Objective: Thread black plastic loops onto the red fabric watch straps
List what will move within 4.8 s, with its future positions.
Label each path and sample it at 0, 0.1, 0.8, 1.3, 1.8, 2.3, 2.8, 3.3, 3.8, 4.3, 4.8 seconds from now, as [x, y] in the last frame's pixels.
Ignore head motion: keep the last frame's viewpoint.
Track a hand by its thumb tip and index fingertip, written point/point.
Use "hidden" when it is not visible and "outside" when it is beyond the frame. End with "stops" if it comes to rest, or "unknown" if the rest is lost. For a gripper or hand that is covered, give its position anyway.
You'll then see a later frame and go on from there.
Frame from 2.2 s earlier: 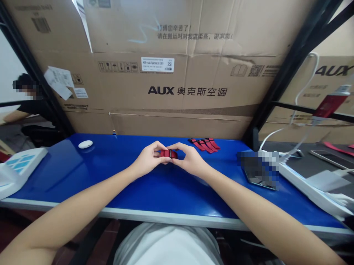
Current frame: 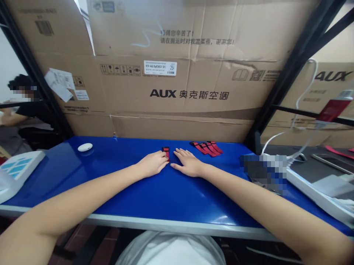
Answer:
red fabric watch strap: [166, 155] [167, 154] [167, 154] [167, 154] [167, 154] [167, 154] [167, 154] [167, 154] [167, 154] [168, 155] [167, 162]
black plastic loop: [166, 149] [166, 149] [167, 148] [167, 148] [167, 148] [167, 148] [167, 148] [167, 148] [167, 148] [169, 149] [170, 161]
left hand: [168, 162]/[170, 162] [168, 162]/[170, 162] [165, 162]/[161, 151] [165, 161]/[161, 151] unknown

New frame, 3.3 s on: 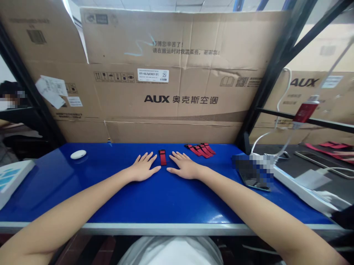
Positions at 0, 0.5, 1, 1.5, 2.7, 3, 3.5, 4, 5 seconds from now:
red fabric watch strap: [163, 158] [163, 158] [164, 159] [163, 166] [165, 165] [170, 154] [183, 167] [145, 165] [139, 159]
red fabric watch strap: [194, 150] [194, 150] [194, 150] [194, 150] [194, 150] [194, 150] [191, 149] [189, 148] [173, 161]
black plastic loop: [163, 152] [163, 152] [164, 154] [166, 165] [166, 165] hidden hidden hidden hidden
left hand: [161, 167]/[157, 155] [161, 167]/[157, 156] [163, 168]/[165, 163] [170, 172]/[168, 164] [167, 169]/[167, 164] [171, 167]/[171, 161] [162, 155]/[160, 164] [147, 155]/[143, 157] [156, 157]/[151, 156]

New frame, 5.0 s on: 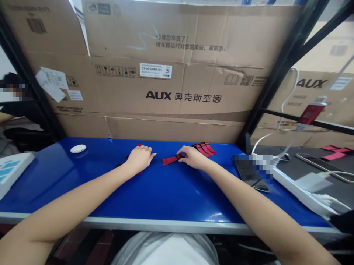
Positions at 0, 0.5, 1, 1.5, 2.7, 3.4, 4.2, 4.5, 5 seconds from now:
red fabric watch strap: [173, 159] [166, 164] [166, 164] [168, 163] [174, 153] [171, 169] [142, 158] stops
red fabric watch strap: [201, 149] [201, 149] [201, 149] [201, 149] [201, 149] [201, 149] [199, 147] [199, 147] [188, 156]
left hand: [156, 155]/[151, 153] [173, 172]/[172, 163] [171, 171]/[169, 162] [172, 170]/[170, 161] [173, 165]/[173, 165] [172, 159]/[169, 168] [143, 148]/[140, 155] [135, 148]/[130, 151] [127, 159]/[124, 155]
right hand: [180, 160]/[177, 156] [172, 165]/[174, 164] [171, 162]/[175, 164] [174, 163]/[178, 163] [176, 152]/[177, 153] [170, 147]/[174, 149] [191, 157]/[198, 152] [189, 158]/[194, 153] [195, 155]/[185, 148]

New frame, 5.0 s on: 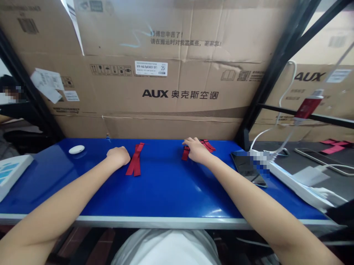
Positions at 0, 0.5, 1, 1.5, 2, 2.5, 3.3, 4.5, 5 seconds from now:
red fabric watch strap: [186, 153] [180, 165] [165, 166] [168, 162] [173, 154] [184, 146] [145, 158] [144, 151] [144, 151]
red fabric watch strap: [206, 146] [206, 146] [206, 146] [206, 146] [206, 146] [206, 144] [205, 143] [173, 157] [167, 164]
left hand: [125, 158]/[123, 154] [170, 166]/[169, 157] [173, 170]/[168, 167] [170, 167]/[171, 161] [167, 159]/[170, 158] [170, 165]/[168, 174] [153, 148]/[149, 153] [154, 152]/[152, 150] [170, 170]/[171, 163]
right hand: [193, 152]/[183, 146] [180, 159]/[178, 156] [164, 166]/[171, 165] [170, 159]/[173, 162] [177, 145]/[180, 147] [192, 123]/[193, 126] [191, 152]/[193, 145] [182, 158]/[180, 155] [174, 165]/[175, 163]

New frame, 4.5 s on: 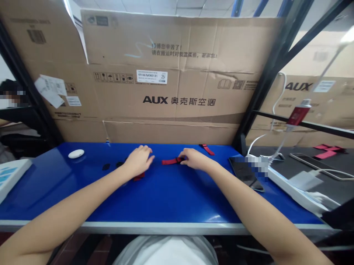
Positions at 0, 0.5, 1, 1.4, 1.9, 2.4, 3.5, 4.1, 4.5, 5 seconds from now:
red fabric watch strap: [172, 161] [167, 169] [164, 166] [172, 159] [178, 146] [170, 166] [143, 155] stops
red fabric watch strap: [208, 149] [208, 149] [208, 149] [208, 149] [208, 149] [208, 149] [183, 157] [167, 163] stops
left hand: [154, 157]/[151, 154] [169, 174]/[171, 167] [168, 170]/[169, 164] [168, 170]/[167, 164] [169, 167]/[168, 173] [168, 160]/[162, 168] [134, 154]/[128, 152] [166, 166]/[165, 157] [169, 173]/[169, 165] [170, 171]/[171, 163]
right hand: [182, 163]/[179, 159] [174, 170]/[174, 167] [170, 165]/[174, 165] [177, 156]/[181, 157] [181, 140]/[184, 142] [166, 153]/[169, 155] [185, 158]/[184, 152] [175, 166]/[174, 162] [169, 167]/[170, 166] [170, 163]/[174, 164]

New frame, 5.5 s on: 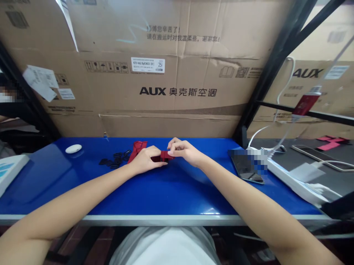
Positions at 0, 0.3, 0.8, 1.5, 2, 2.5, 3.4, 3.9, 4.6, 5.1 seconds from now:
red fabric watch strap: [164, 156] [168, 145] [165, 162] [145, 158] [145, 158] [150, 158] [175, 159] [186, 158] [175, 157] [183, 155]
black plastic loop: hidden hidden hidden hidden hidden hidden hidden [127, 151] [159, 155] [130, 140]
left hand: [166, 164]/[167, 157] [168, 159]/[170, 162] [165, 152]/[166, 161] [140, 143]/[136, 148] [135, 149]/[127, 148] [143, 152]/[143, 154] [127, 150]/[127, 149] [131, 154]/[130, 151] [161, 154]/[162, 151] [137, 138]/[135, 139]
right hand: [168, 153]/[174, 157] [170, 145]/[170, 147] [166, 143]/[171, 146] [168, 153]/[168, 154] [159, 170]/[144, 166] [161, 170]/[149, 168] [177, 159]/[178, 157] [169, 154]/[170, 154] [165, 156]/[166, 158] [171, 155]/[171, 157]

